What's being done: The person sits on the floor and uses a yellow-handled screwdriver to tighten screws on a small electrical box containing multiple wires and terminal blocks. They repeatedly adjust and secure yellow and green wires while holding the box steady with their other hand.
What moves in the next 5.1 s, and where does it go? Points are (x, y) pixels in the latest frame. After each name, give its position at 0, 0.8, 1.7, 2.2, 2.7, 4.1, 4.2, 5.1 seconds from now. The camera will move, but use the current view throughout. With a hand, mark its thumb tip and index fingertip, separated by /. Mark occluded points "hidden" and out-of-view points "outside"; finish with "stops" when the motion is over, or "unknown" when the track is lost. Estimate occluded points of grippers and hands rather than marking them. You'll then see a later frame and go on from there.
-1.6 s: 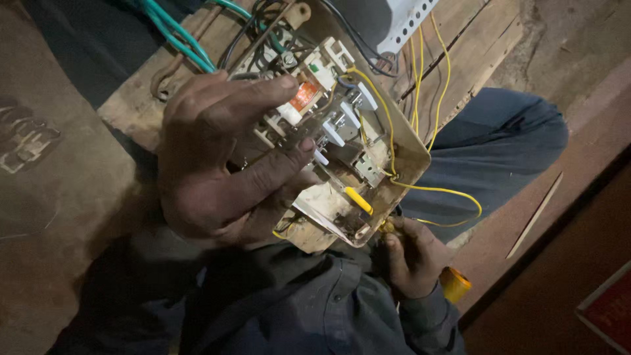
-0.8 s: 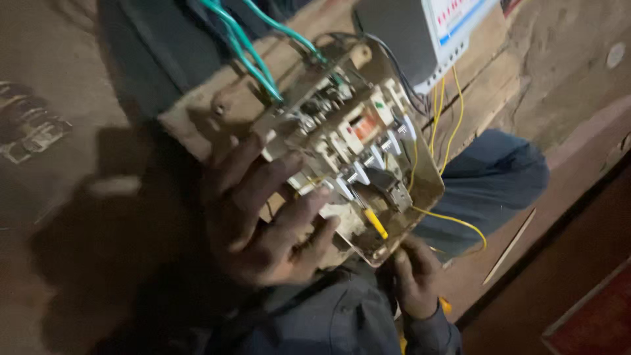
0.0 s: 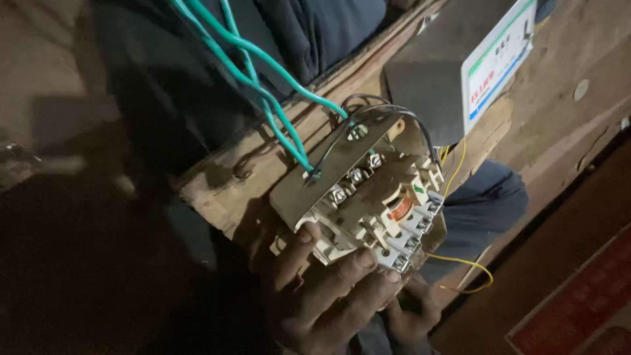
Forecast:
yellow-handled screwdriver: hidden (390, 288) (397, 275) (393, 266) (392, 267) (398, 268) (393, 266) (391, 269)
open electrical box with terminal blocks: (365, 197) (407, 230) (420, 235) (408, 227) stops
left hand: (388, 288)/(389, 281) (397, 286)/(375, 265) (400, 272)/(376, 253) (370, 246)/(358, 254) (367, 243)/(362, 248) (374, 245)/(366, 250) (377, 244)/(369, 248) (371, 246)/(368, 246)
right hand: (386, 291)/(398, 279) (407, 301)/(404, 289) (400, 290)/(419, 281) (395, 286)/(411, 277) (396, 285)/(408, 273) (401, 281)/(412, 268) (403, 276)/(398, 270) (399, 282)/(387, 277)

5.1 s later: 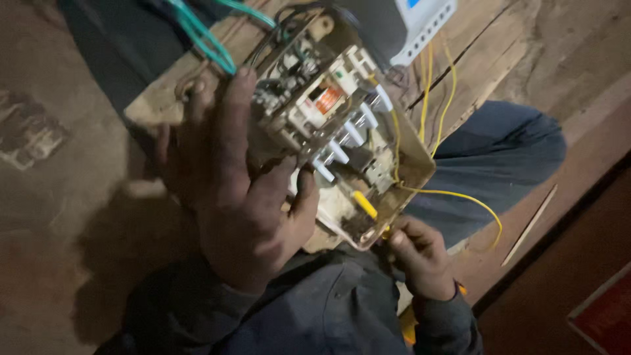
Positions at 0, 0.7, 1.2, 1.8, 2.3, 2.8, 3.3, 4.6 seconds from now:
yellow-handled screwdriver: (379, 221) (377, 224) (377, 224) (378, 220) (374, 220) (366, 222) (373, 219) (365, 197)
open electrical box with terminal blocks: (337, 133) (338, 133) (338, 131) (332, 131) (339, 127) (337, 124) (332, 129) (320, 108)
left hand: (305, 161)/(297, 156) (303, 164)/(298, 158) (308, 165)/(296, 160) (307, 160)/(291, 155) (299, 154)/(293, 142) (303, 154)/(287, 147) (307, 159)/(294, 139) (377, 244)/(380, 219)
right hand: (388, 233)/(377, 232) (388, 235)/(389, 222) (395, 240)/(379, 240) (387, 239)/(395, 224) (378, 237)/(384, 218) (381, 225)/(380, 235) (381, 236)/(390, 216) (386, 224)/(381, 215)

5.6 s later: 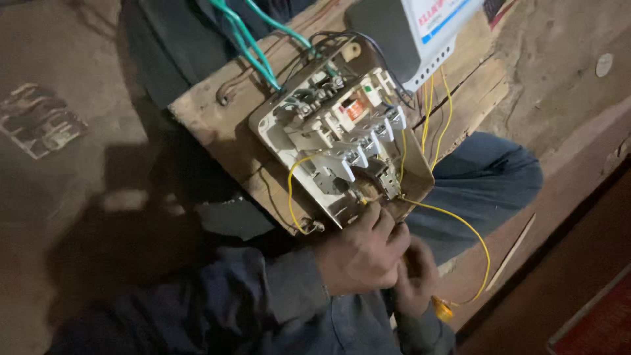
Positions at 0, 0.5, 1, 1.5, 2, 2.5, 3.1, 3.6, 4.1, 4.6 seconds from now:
yellow-handled screwdriver: (367, 202) (365, 200) (370, 201) (410, 267) (543, 241) (427, 192) (408, 178) (426, 178) (355, 152) (493, 261)
open electrical box with terminal blocks: (342, 140) (342, 134) (344, 129) (317, 128) (325, 109) (325, 116) (324, 110) (331, 104) (326, 111) (348, 140)
left hand: (391, 259)/(391, 234) (389, 261)/(393, 229) (387, 257)/(389, 231) (324, 217)/(322, 176) (297, 121)/(305, 95) (293, 113)/(291, 97) (298, 102)/(294, 83) (295, 101)/(297, 81) (319, 173)/(299, 134) (325, 181)/(318, 134)
right hand: (398, 258)/(405, 241) (389, 258)/(397, 239) (413, 243)/(398, 230) (407, 287)/(409, 276) (394, 230)/(429, 168) (329, 181)/(369, 153) (324, 167)/(371, 149) (334, 164)/(379, 151) (322, 160)/(364, 127) (449, 249)/(446, 240)

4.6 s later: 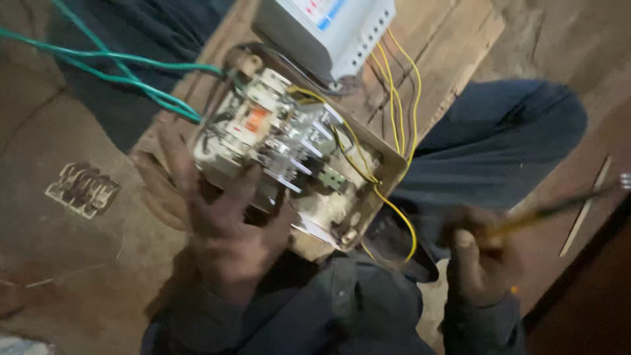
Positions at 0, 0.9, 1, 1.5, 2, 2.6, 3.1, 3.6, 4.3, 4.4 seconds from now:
yellow-handled screwdriver: (513, 226) (403, 239) (404, 236) (444, 288) (414, 277) (335, 196) (334, 194) (316, 183) stops
open electrical box with terminal blocks: (299, 148) (290, 147) (288, 140) (295, 143) (271, 146) (280, 145) (287, 140) (281, 137) (286, 128) (282, 131)
left hand: (298, 191)/(259, 154) (273, 184)/(257, 171) (273, 185)/(258, 170) (271, 181)/(260, 170) (271, 183)/(255, 172) (277, 190)/(256, 169) (270, 188)/(256, 175) (265, 184)/(246, 188) (258, 184)/(254, 164) (262, 185)/(254, 161)
right hand: (456, 224)/(456, 213) (409, 255)/(409, 238) (410, 256)/(410, 237) (441, 303)/(444, 275) (516, 340)/(469, 298) (517, 290)/(436, 251) (497, 300)/(431, 248) (478, 277)/(416, 233) (463, 264)/(403, 222) (431, 247)/(394, 208)

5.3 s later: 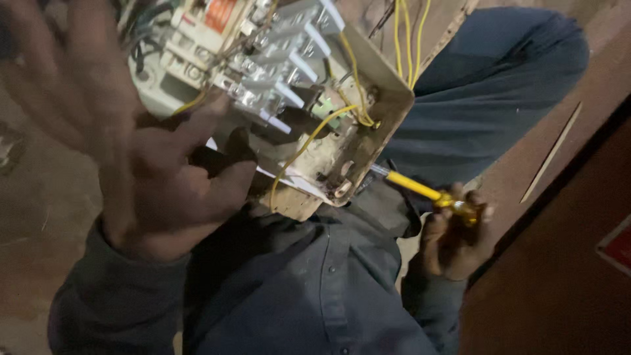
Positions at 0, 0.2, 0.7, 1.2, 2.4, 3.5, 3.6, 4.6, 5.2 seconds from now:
yellow-handled screwdriver: (429, 193) (420, 196) (394, 214) (369, 195) (343, 174) (336, 172) (335, 171) (340, 178) (346, 180)
open electrical box with terminal blocks: (276, 74) (277, 76) (267, 77) (252, 84) (255, 110) (258, 103) (254, 101) (266, 91) (267, 94)
left hand: (230, 155)/(222, 114) (240, 158)/(222, 111) (232, 147)/(214, 115) (230, 150)/(202, 112) (241, 161)/(199, 110) (237, 168)/(204, 114) (237, 168)/(203, 112) (220, 161)/(212, 117) (229, 175)/(214, 129)
right hand: (493, 216)/(475, 208) (474, 218)/(463, 206) (421, 235)/(410, 205) (375, 212)/(378, 191) (351, 193)/(363, 172) (351, 183)/(346, 168) (347, 188)/(349, 170) (345, 200)/(355, 187) (360, 194)/(361, 181)

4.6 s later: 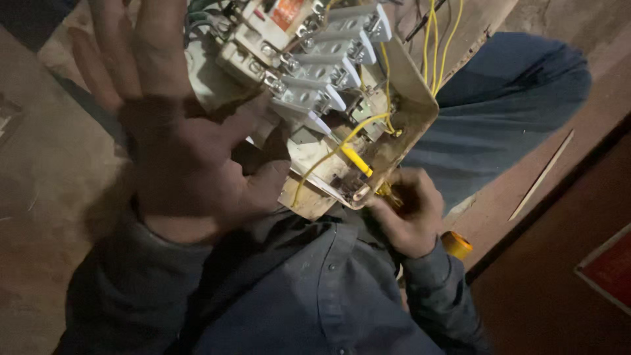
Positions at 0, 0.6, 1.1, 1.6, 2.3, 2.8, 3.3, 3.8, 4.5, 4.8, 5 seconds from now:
yellow-handled screwdriver: (371, 176) (377, 178) (377, 170) (378, 176) (386, 175) (380, 171) (375, 169) (396, 182) (383, 183) (369, 170) (370, 160)
open electrical box with terminal blocks: (315, 77) (314, 81) (332, 71) (325, 80) (352, 39) (343, 35) (331, 28) (288, 14) (308, 30) (300, 56) (303, 40)
left hand: (261, 144)/(257, 99) (265, 161)/(258, 112) (313, 136)/(304, 76) (252, 125)/(257, 67) (337, 94)/(289, 52) (327, 83)/(284, 63) (336, 100)/(297, 61) (284, 88)/(239, 64) (304, 110)/(261, 70) (304, 137)/(263, 88) (290, 130)/(256, 72)
right hand: (375, 198)/(385, 186) (390, 194)/(391, 180) (386, 189)/(402, 173) (395, 192)/(388, 181) (394, 196)/(410, 181) (392, 190)/(408, 173) (385, 193)/(404, 175) (399, 201)/(410, 184) (389, 201)/(403, 182) (383, 188)/(397, 166) (384, 182)/(399, 159)

